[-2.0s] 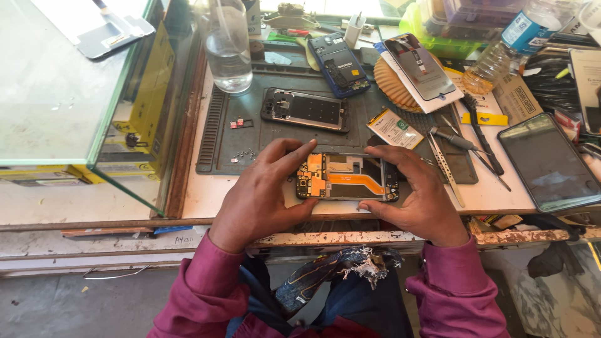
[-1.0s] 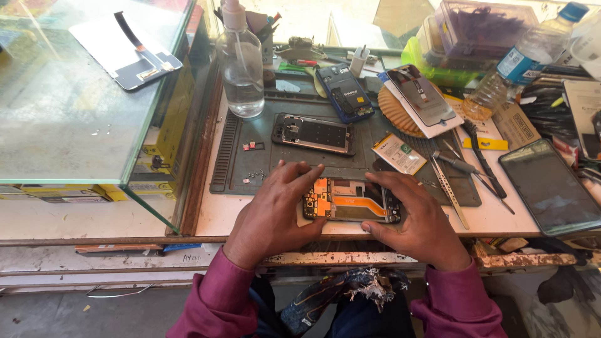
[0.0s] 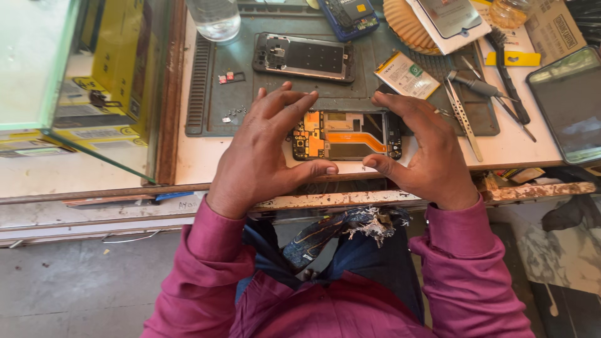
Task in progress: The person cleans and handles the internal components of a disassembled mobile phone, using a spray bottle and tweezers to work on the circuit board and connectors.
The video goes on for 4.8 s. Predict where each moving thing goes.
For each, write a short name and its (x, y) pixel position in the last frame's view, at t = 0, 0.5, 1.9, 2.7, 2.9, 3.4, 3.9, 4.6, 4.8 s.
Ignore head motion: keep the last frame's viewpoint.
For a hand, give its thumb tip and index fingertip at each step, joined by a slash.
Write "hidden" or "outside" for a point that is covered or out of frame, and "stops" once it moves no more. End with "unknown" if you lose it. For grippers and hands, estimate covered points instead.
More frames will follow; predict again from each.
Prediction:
small copper-shielded circuit board: (310, 134) (310, 134) (312, 135) (315, 131) (320, 127) stops
left hand: (336, 174)/(312, 91) (336, 174)/(312, 92) (321, 163)/(312, 97) (319, 160)/(309, 83) (325, 163)/(304, 78) (311, 153)/(312, 111) (303, 146)/(311, 119) (327, 161)/(309, 88) (327, 161)/(310, 87)
right hand: (359, 165)/(379, 95) (364, 163)/(382, 98) (363, 164)/(367, 139) (350, 165)/(349, 106) (354, 163)/(359, 104) (355, 158)/(361, 104) (356, 162)/(359, 107) (352, 164)/(356, 114) (350, 166)/(355, 116)

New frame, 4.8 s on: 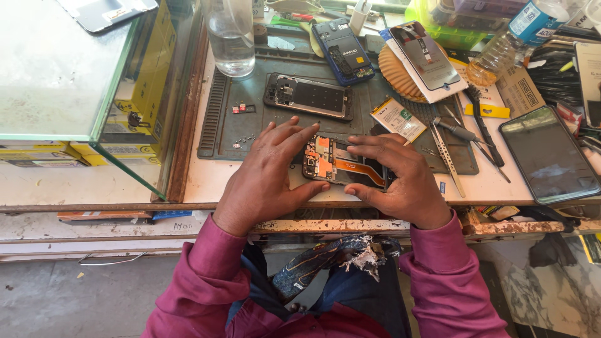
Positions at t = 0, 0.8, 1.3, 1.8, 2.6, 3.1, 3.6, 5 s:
left hand: (325, 189)/(314, 124) (322, 190)/(315, 124) (314, 182)/(312, 122) (296, 158)/(298, 139) (298, 161)/(305, 143) (301, 164)/(312, 143) (300, 161)/(313, 139) (319, 194)/(298, 89)
right hand: (345, 194)/(351, 151) (345, 195)/(350, 148) (348, 194)/(350, 143) (346, 192)/(350, 146) (344, 193)/(349, 146) (344, 194)/(351, 146) (346, 196)/(354, 145) (337, 192)/(312, 137)

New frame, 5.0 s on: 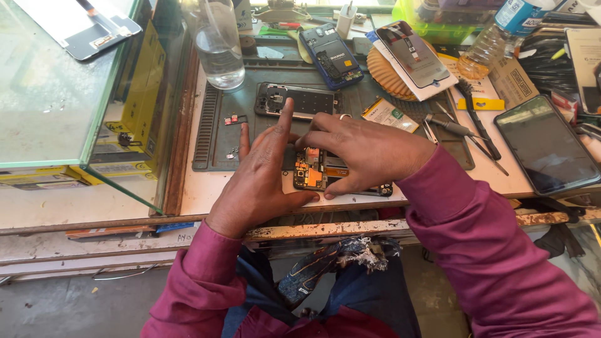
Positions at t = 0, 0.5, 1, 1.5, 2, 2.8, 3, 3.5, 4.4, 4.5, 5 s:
small copper-shielded circuit board: (309, 168) (309, 166) (308, 165) (302, 149) (303, 141) stops
silver metal tweezers: (430, 134) (430, 134) (430, 134) (430, 134) (430, 134) (430, 134) (430, 134) (430, 134) (439, 149) (450, 154) (498, 156)
left hand: (312, 200)/(283, 99) (313, 196)/(285, 103) (314, 196)/(290, 106) (314, 197)/(289, 104) (316, 197)/(296, 110) (315, 200)/(297, 111) (313, 202)/(298, 114) (310, 192)/(311, 130) (310, 191)/(314, 139) (311, 194)/(316, 140) (314, 196)/(319, 143)
right hand: (330, 197)/(302, 144) (325, 186)/(302, 143) (315, 147)/(312, 139) (318, 137)/(313, 129) (319, 132)/(314, 129) (357, 143)/(354, 124) (381, 170)/(378, 148) (371, 199)/(374, 184) (439, 157)/(445, 139) (447, 154)/(454, 134) (482, 150)/(483, 137)

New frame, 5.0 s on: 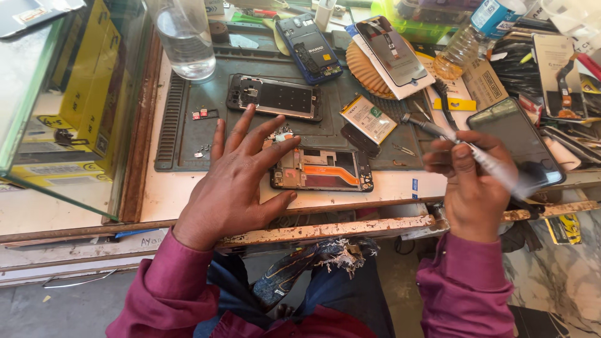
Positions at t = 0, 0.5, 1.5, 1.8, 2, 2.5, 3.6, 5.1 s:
silver metal tweezers: (479, 157) (377, 191) (350, 188) (349, 188) (351, 187) (352, 185) (348, 187) (355, 189)
left hand: (291, 196)/(298, 141) (287, 192)/(297, 137) (288, 193)/(287, 119) (290, 189)/(288, 119) (290, 191)/(287, 119) (291, 189)/(303, 134) stops
right hand: (460, 150)/(461, 136) (351, 192)/(349, 178) (323, 195)/(319, 187) (325, 193)/(320, 185) (325, 193)/(320, 184) (326, 192)/(320, 185) (323, 193)/(318, 184) (329, 194)/(324, 188)

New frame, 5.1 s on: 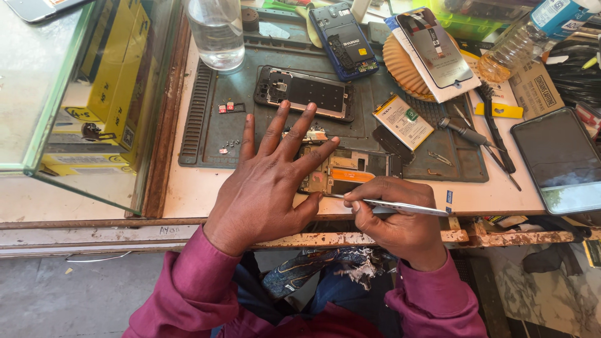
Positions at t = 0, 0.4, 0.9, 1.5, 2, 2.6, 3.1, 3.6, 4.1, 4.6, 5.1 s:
silver metal tweezers: (390, 205) (386, 204) (392, 203) (388, 204) (382, 205) (386, 204) (401, 202) (426, 205) (432, 212) (426, 211) (434, 209)
right hand: (357, 203)/(352, 196) (355, 202)/(351, 195) (360, 201)/(355, 195) (355, 203)/(351, 196) (350, 203)/(346, 193) (353, 203)/(349, 194) (368, 202)/(364, 194) (393, 199)/(390, 190) (407, 197)/(399, 188) (405, 196)/(395, 185) (412, 196)/(403, 184)

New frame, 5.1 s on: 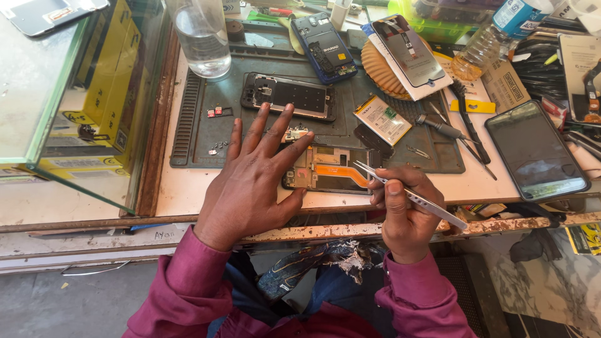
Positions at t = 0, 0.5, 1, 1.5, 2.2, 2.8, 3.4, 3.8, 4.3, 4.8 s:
silver metal tweezers: (410, 195) (408, 196) (407, 193) (400, 182) (394, 183) (393, 186) stops
phone display panel with white back and flex cable: (49, 12) (49, 12) (49, 12) (49, 12) outside outside outside outside outside outside
left hand: (299, 192)/(310, 133) (300, 193)/(310, 133) (308, 194)/(311, 135) (305, 187)/(302, 137) (168, 63)/(138, 26) (25, 2)/outside outside outside outside outside
right hand: (390, 184)/(382, 174) (388, 184)/(380, 174) (386, 181)/(384, 168) (380, 172)/(380, 157) (373, 171)/(374, 156) (370, 174)/(373, 158) stops

